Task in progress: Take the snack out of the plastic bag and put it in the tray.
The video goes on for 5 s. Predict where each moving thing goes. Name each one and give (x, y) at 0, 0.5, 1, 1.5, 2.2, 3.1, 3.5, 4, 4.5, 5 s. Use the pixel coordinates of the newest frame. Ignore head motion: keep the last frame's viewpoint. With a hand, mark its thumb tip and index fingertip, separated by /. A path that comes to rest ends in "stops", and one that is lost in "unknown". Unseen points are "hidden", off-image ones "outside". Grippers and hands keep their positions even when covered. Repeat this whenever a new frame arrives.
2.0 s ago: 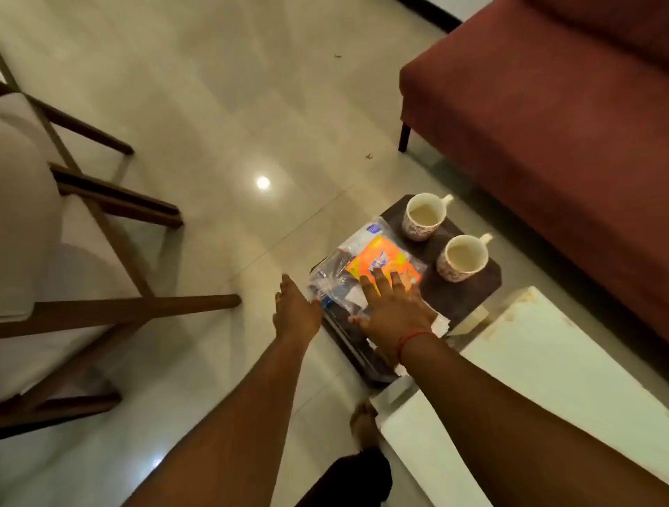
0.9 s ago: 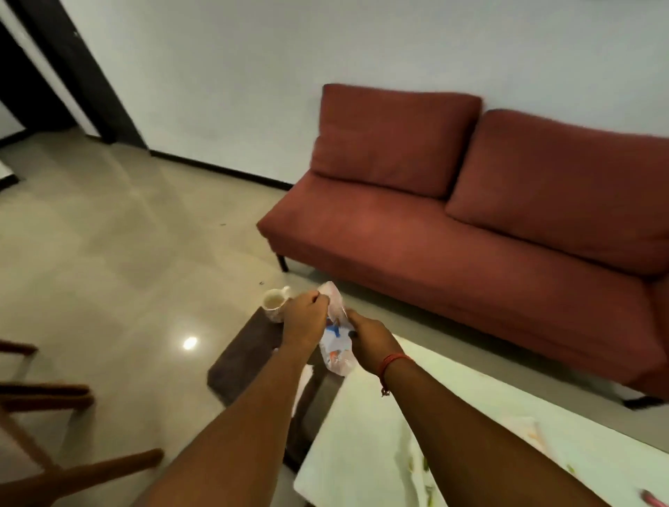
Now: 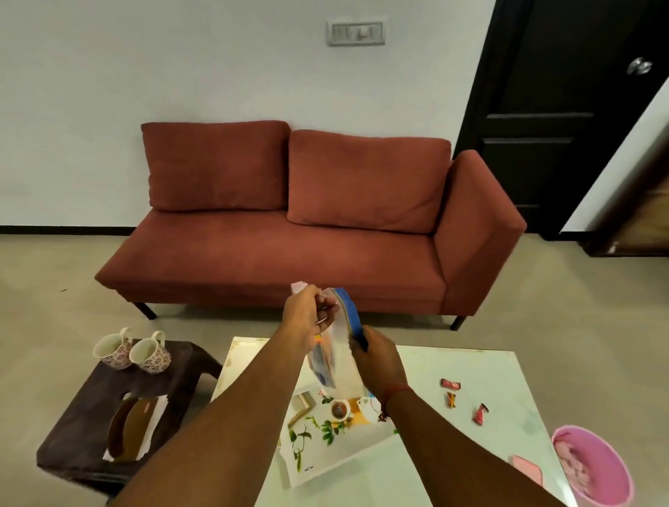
clear zip bag with blue seal: (338, 345) (318, 342) (308, 333) (346, 303) (340, 323) (357, 313) (319, 338) (274, 380) (267, 389) (307, 377)
orange Kurkure snack packet: hidden hidden hidden hidden hidden hidden (323, 328) (355, 373) (345, 405) (346, 428)
left hand: (320, 294)/(325, 300) (302, 330)/(310, 339) (314, 327)/(321, 331) (344, 308)/(346, 298) (314, 304)/(323, 305) (315, 278)/(322, 269) (285, 314)/(292, 310) (235, 370)/(233, 370) (231, 378)/(230, 373) (269, 360)/(272, 353)
right hand: (353, 340)/(351, 344) (321, 334)/(316, 335) (321, 341)/(308, 331) (354, 314)/(345, 297) (364, 315)/(360, 306) (333, 332)/(330, 330) (334, 310)/(337, 315) (366, 366)/(363, 365) (332, 420)/(337, 412) (339, 370)/(333, 367)

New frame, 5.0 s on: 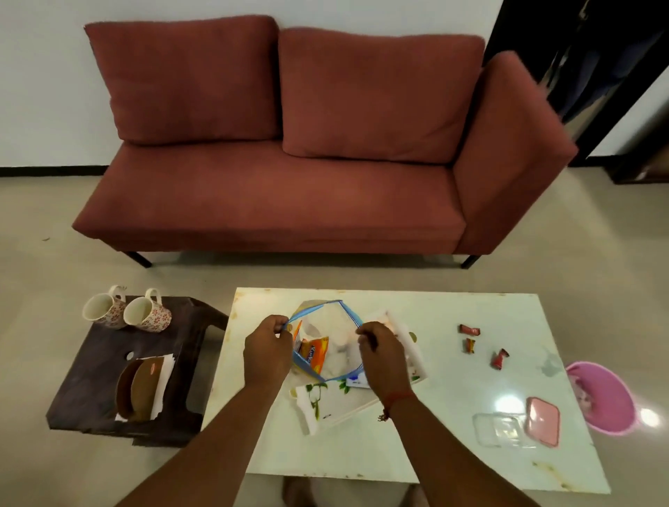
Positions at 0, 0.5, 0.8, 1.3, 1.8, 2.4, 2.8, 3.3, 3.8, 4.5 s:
clear zip bag with blue seal: (326, 343) (465, 331) (470, 330) (333, 334) (254, 367) (278, 358) (390, 343) (440, 328) (320, 349) (245, 364)
orange Kurkure snack packet: hidden hidden hidden (376, 309) (356, 353) (349, 359) (353, 359) stops
orange Kurkure snack packet: hidden hidden hidden (347, 353) (247, 380) (271, 368) (360, 355) (400, 324) (358, 319) (338, 389)
left hand: (282, 328)/(285, 320) (401, 307)/(410, 293) (410, 301)/(417, 288) (291, 320)/(294, 315) (205, 353)/(208, 352) (237, 340)/(240, 336) (335, 325)/(342, 312) (381, 308)/(387, 293) (277, 335)/(279, 328) (196, 355)/(199, 347)
right hand: (364, 337)/(357, 334) (408, 354)/(395, 321) (414, 345)/(408, 328) (406, 322)/(394, 316) (357, 353)/(347, 347) (361, 354)/(357, 343) (369, 362)/(365, 351) (403, 332)/(403, 326) (384, 314)/(377, 313) (346, 378)/(338, 375)

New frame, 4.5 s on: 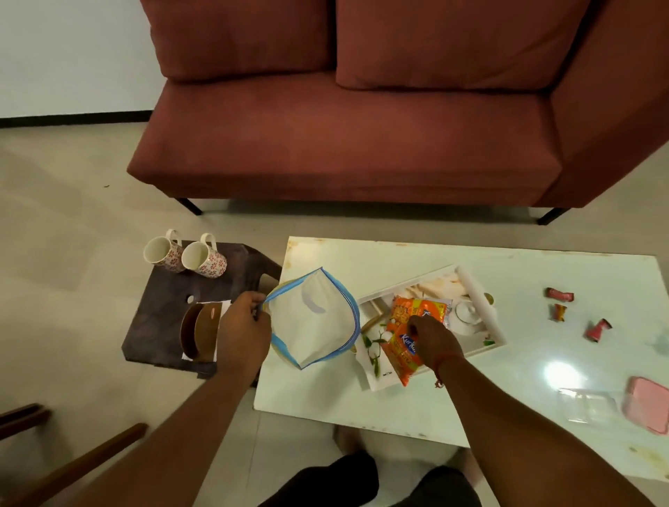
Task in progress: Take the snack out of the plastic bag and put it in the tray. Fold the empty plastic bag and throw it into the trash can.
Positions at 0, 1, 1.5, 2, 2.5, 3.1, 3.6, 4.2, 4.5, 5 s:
clear zip bag with blue seal: (311, 319) (490, 281) (557, 220) (445, 193) (464, 254) (521, 215) (492, 195) (485, 162) (498, 187) (532, 135)
left hand: (260, 306)/(262, 298) (439, 271)/(443, 258) (520, 232)/(536, 218) (432, 189)/(425, 190) (351, 194)/(362, 175) (428, 158)/(432, 173) (390, 132)/(390, 162) (398, 154)/(397, 123) (419, 117)/(410, 128) (523, 74)/(445, 97)
right hand: (418, 340)/(410, 336) (530, 278)/(528, 277) (556, 230)/(528, 216) (479, 261)/(456, 222) (573, 216)/(577, 223) outside (596, 160)/(610, 150) (594, 153)/(599, 116) (552, 166)/(558, 150) (573, 116)/(556, 115)

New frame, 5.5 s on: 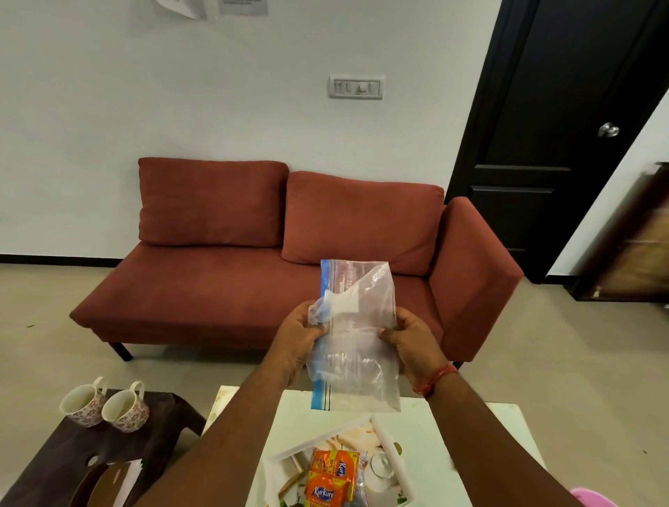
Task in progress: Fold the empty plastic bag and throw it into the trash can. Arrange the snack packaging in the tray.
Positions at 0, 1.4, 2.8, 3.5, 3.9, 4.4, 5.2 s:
clear zip bag with blue seal: (355, 337) (390, 345) (607, 441) outside outside stops
left hand: (330, 324)/(332, 309) (394, 339)/(383, 322) (665, 464)/(667, 448) outside/(597, 481) outside/(587, 493) (634, 506)/(578, 459) outside
right hand: (378, 335)/(371, 317) (419, 357)/(403, 325) (662, 440)/(666, 446) outside outside (615, 497)/(619, 476) outside/(435, 470)

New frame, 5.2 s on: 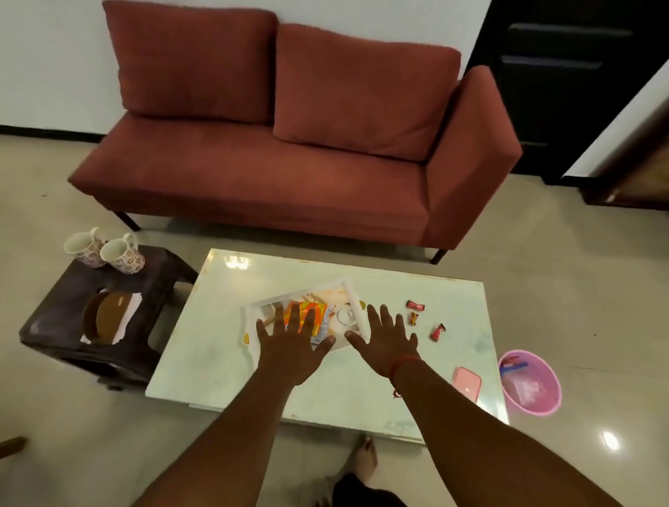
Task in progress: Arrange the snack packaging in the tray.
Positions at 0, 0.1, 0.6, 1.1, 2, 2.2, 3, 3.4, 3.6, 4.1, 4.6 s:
orange Kurkure snack packet: (324, 322) (324, 322) (324, 322) (318, 325) (340, 291) stops
orange Kurkure snack packet: (292, 326) (292, 326) (292, 326) (292, 326) (292, 326) (292, 326) (292, 326) (292, 326) (292, 326) (286, 335) (317, 316)
left hand: (331, 339)/(309, 326) (327, 335)/(306, 320) (317, 337)/(308, 323) (313, 327)/(307, 315) (324, 295)/(319, 294) (327, 292)/(331, 297) (328, 295)/(324, 289) (340, 303)/(339, 301) (328, 297)/(329, 292) (271, 327)/(273, 319) (301, 320)/(301, 310)
right hand: (350, 331)/(371, 305) (343, 329)/(363, 305) (334, 329)/(343, 318) (327, 306)/(326, 306) (358, 285)/(357, 282) (348, 295)/(355, 291) (364, 279)/(359, 278) (362, 271)/(359, 270) (360, 271)/(361, 266) (296, 323)/(303, 316) (324, 310)/(328, 310)

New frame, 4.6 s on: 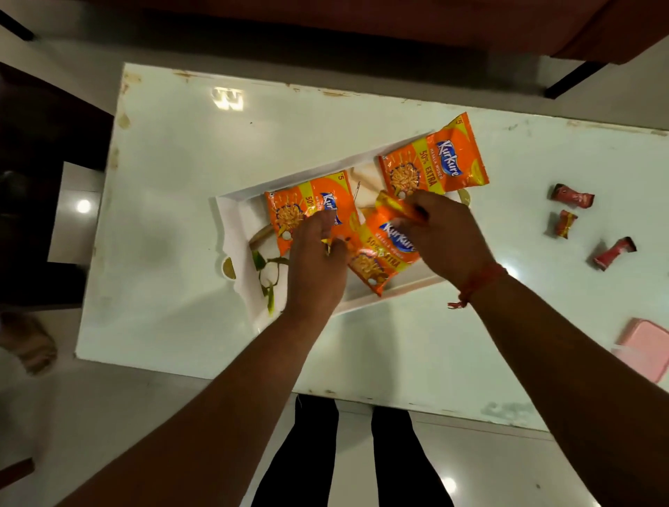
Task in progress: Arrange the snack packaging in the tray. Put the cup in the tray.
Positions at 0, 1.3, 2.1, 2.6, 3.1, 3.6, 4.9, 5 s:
orange Kurkure snack packet: (310, 206) (316, 212) (371, 215) (411, 218) (421, 213) (413, 215) (408, 222) (408, 222)
orange Kurkure snack packet: (385, 243) (453, 253) stops
left hand: (340, 241)/(338, 217) (304, 245)/(300, 229) (345, 245)/(346, 216) (398, 244)/(390, 235) (406, 236)/(403, 221) (375, 241)/(368, 222) (130, 234)/(108, 180) (34, 190)/(6, 128)
right hand: (392, 218)/(400, 218) (380, 245)/(387, 231) (397, 214)/(403, 201) (449, 205)/(450, 201) (462, 204)/(465, 193) (434, 224)/(446, 199) (163, 247)/(194, 188) (77, 223)/(114, 162)

